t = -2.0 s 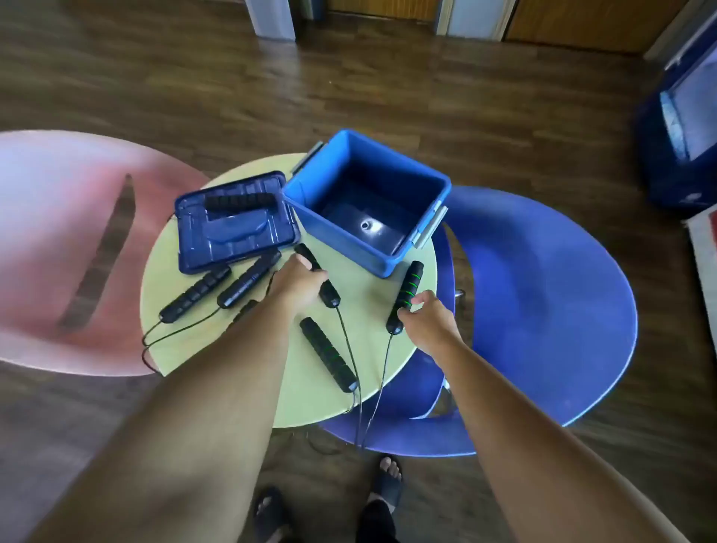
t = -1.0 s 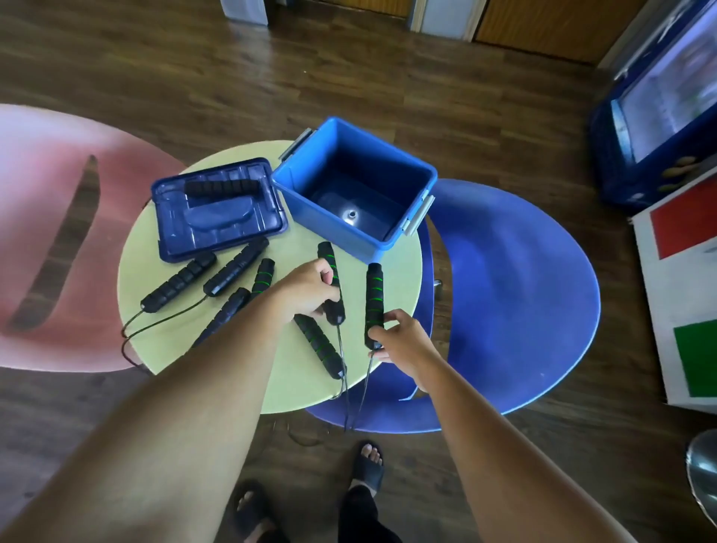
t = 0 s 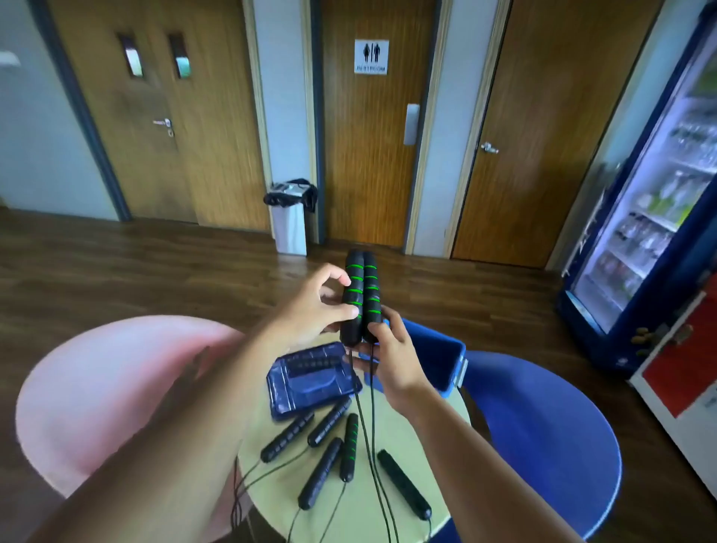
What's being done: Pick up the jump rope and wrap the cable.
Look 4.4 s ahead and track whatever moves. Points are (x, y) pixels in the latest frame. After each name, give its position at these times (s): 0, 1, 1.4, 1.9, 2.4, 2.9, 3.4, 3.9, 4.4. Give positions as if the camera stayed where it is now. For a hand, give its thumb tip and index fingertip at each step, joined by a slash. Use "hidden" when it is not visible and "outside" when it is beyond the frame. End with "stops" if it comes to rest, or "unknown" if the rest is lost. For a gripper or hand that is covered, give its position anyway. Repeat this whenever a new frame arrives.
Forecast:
jump rope with black and green handles: (361, 298) (384, 259) (407, 253) (362, 248) (300, 163) (333, 151) (322, 151) (339, 265) (310, 208)
left hand: (352, 314)/(348, 291) (351, 253)/(375, 219) (385, 261)/(399, 208) (333, 244)/(352, 222) (312, 204)/(307, 202) (361, 156)/(358, 155) (342, 141)/(327, 173) (349, 230)/(346, 275) (315, 193)/(326, 208)
right hand: (371, 325)/(362, 310) (388, 285)/(384, 245) (415, 276)/(403, 232) (379, 237)/(358, 227) (376, 232)/(359, 231) (384, 240)/(367, 251) (386, 295)/(386, 306) (396, 223)/(393, 234) (357, 263)/(352, 278)

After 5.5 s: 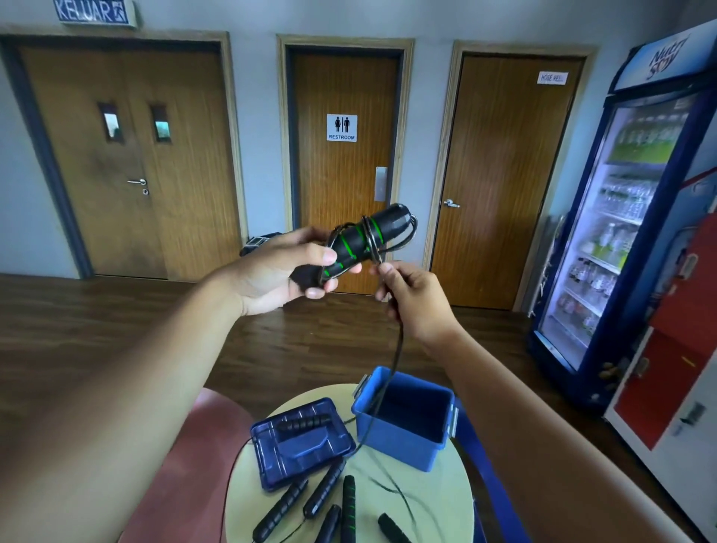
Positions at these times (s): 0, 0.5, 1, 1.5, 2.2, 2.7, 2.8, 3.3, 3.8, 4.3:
jump rope with black and green handles: (354, 243) (334, 275) (350, 315) (371, 248) (349, 299) (365, 314) (366, 288) (334, 257) (333, 331) (370, 293)
left hand: (338, 261)/(344, 245) (333, 292)/(319, 271) (347, 302)/(340, 308) (351, 229)/(351, 247) (352, 283)/(336, 287) (341, 271)/(347, 295) (335, 241)/(338, 276) (326, 235)/(319, 249) (336, 287)/(315, 310) (337, 253)/(327, 278)
right hand: (383, 266)/(369, 275) (362, 291)/(356, 295) (378, 280)/(372, 276) (392, 273)/(377, 282) (371, 290)/(368, 296) (373, 285)/(381, 293) (376, 294)/(380, 296) (338, 320)/(335, 331) (353, 287)/(352, 298) (363, 309)/(369, 316)

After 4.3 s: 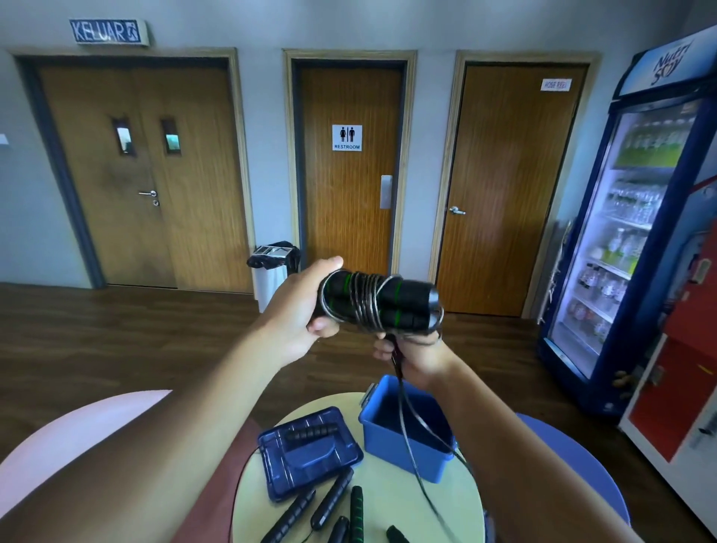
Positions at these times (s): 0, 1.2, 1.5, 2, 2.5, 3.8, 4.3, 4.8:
jump rope with black and green handles: (375, 302) (410, 324) (443, 284) (419, 287) (446, 305) (395, 288) (394, 287) (405, 286)
left hand: (342, 263)/(333, 288) (403, 271)/(392, 296) (424, 240)/(424, 265) (403, 252)/(391, 278) (433, 261)/(416, 281) (406, 273)/(393, 249) (403, 260)/(399, 249) (396, 251)/(392, 251)
right hand: (369, 318)/(375, 325) (416, 276)/(418, 289) (430, 308)/(429, 329) (434, 311)/(436, 314) (458, 279)/(453, 288) (421, 262)/(416, 271) (414, 265)/(408, 274) (426, 268)/(413, 269)

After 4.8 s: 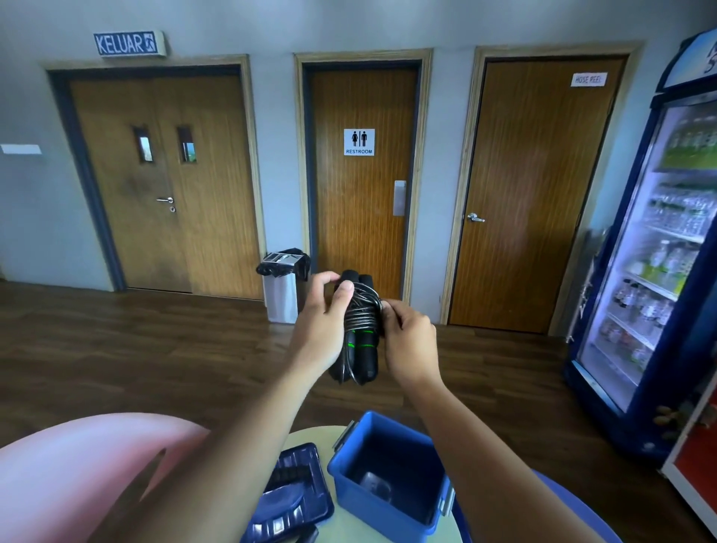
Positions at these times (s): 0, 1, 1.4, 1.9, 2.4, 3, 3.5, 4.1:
jump rope with black and green handles: (357, 326) (354, 324) (364, 330) (377, 345) (365, 338) (353, 339) (354, 339) (348, 356)
left hand: (345, 282)/(343, 279) (371, 309)/(361, 295) (366, 303)/(359, 295) (386, 326)/(377, 308) (385, 325)/(368, 290) (368, 325)/(358, 298) (360, 296)/(367, 294) (366, 305)/(360, 313)
right hand: (387, 302)/(371, 303) (402, 284)/(402, 294) (401, 288)/(402, 298) (391, 285)/(387, 300) (388, 307)/(407, 315) (381, 311)/(381, 297) (378, 306)/(382, 297) (365, 325)/(366, 310)

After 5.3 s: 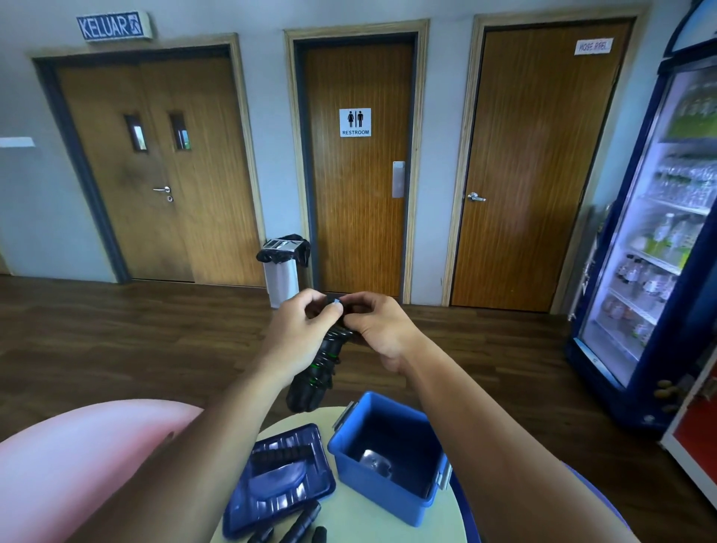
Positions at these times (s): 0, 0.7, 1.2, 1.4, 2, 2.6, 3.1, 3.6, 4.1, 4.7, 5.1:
jump rope with black and green handles: (320, 358) (325, 341) (327, 337) (320, 338) (321, 344) (342, 351) (345, 334) (355, 301) (359, 299) (357, 284) (361, 290)
left hand: (339, 303)/(336, 309) (341, 273)/(338, 284) (345, 267)/(343, 278) (342, 266)/(341, 284) (345, 284)/(336, 291) (351, 281)/(336, 285) (352, 271)/(354, 279) (347, 235)/(365, 241) (351, 241)/(370, 247) (330, 229)/(342, 238) (339, 228)/(354, 258)
right hand: (344, 324)/(336, 308) (355, 302)/(351, 278) (360, 290)/(353, 281) (357, 294)/(353, 286) (360, 309)/(353, 291) (364, 304)/(367, 299) (370, 285)/(354, 295) (382, 281)/(349, 302) (381, 285)/(363, 306) (386, 252)/(363, 270) (384, 226)/(356, 244)

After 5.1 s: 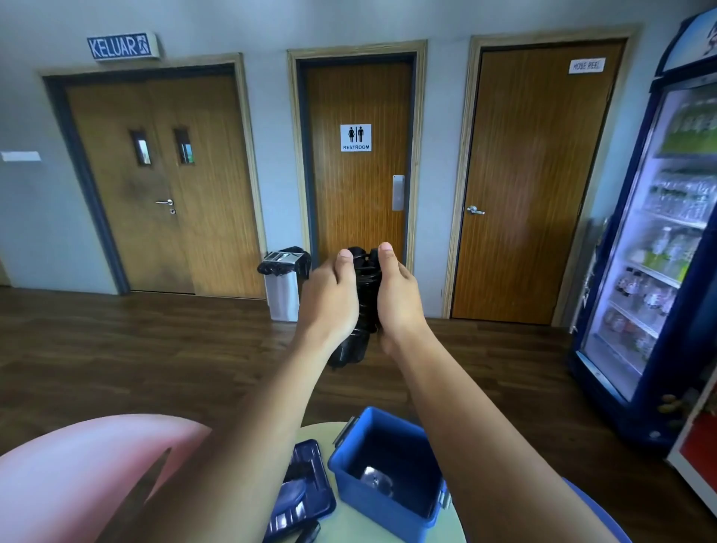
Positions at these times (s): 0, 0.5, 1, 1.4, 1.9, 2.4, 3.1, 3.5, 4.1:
jump rope with black and green handles: (363, 307) (360, 319) (368, 294) (353, 305) (361, 317) (362, 303) (351, 304) (356, 309) (340, 309)
left hand: (341, 246)/(356, 275) (352, 257)/(354, 282) (333, 279)/(334, 292) (316, 272)/(321, 294) (319, 274)/(329, 286) (327, 265)/(333, 300) (323, 259)/(313, 299) (314, 264)/(311, 304) (295, 267)/(313, 280)
right hand: (385, 244)/(358, 261) (386, 259)/(353, 280) (417, 262)/(398, 265) (404, 286)/(392, 287) (409, 295)/(392, 311) (433, 278)/(414, 307) (420, 279)/(386, 303) (430, 293)/(398, 311) (395, 285)/(396, 284)

